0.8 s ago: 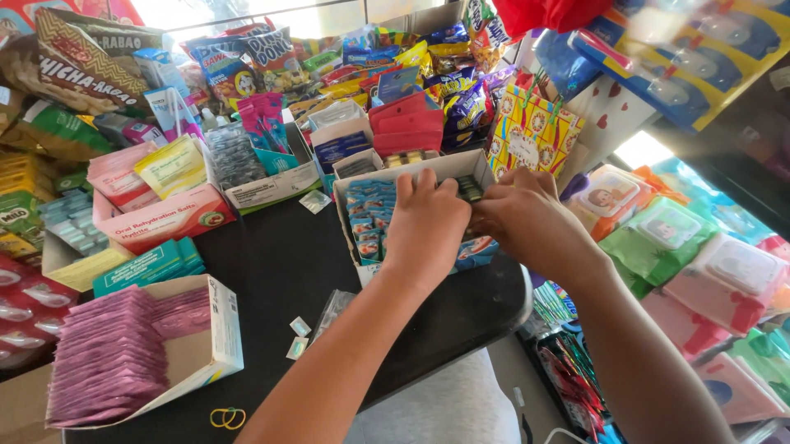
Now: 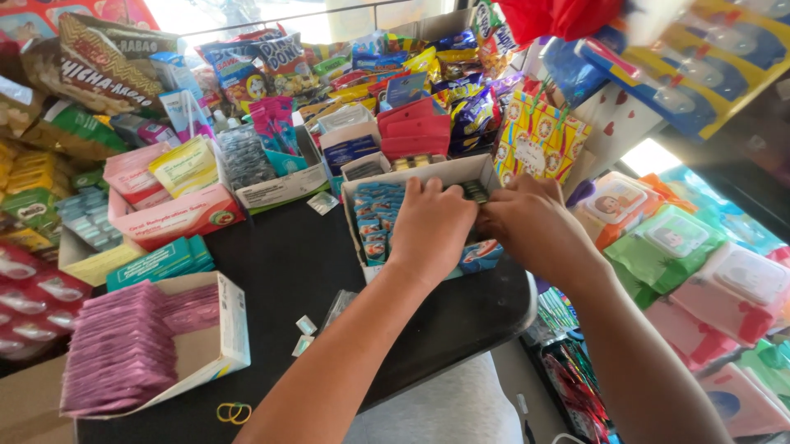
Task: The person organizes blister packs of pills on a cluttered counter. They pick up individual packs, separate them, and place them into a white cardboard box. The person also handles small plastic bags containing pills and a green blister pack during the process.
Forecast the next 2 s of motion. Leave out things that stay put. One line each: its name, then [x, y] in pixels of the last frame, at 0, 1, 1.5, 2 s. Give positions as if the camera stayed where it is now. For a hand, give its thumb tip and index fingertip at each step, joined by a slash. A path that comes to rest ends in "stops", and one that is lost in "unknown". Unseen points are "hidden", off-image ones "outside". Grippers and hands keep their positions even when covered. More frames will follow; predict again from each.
small white-green blister piece: [301, 345] [304, 355] [361, 363] [416, 314]
dark green blister pack: [474, 192] [435, 242] stops
left hand: [453, 222]/[461, 223] [305, 371]/[297, 351] [361, 379]/[349, 353] [411, 325]/[406, 305]
right hand: [483, 231]/[483, 238] [367, 363]/[362, 352] [381, 356]/[372, 332] [428, 322]/[421, 295]

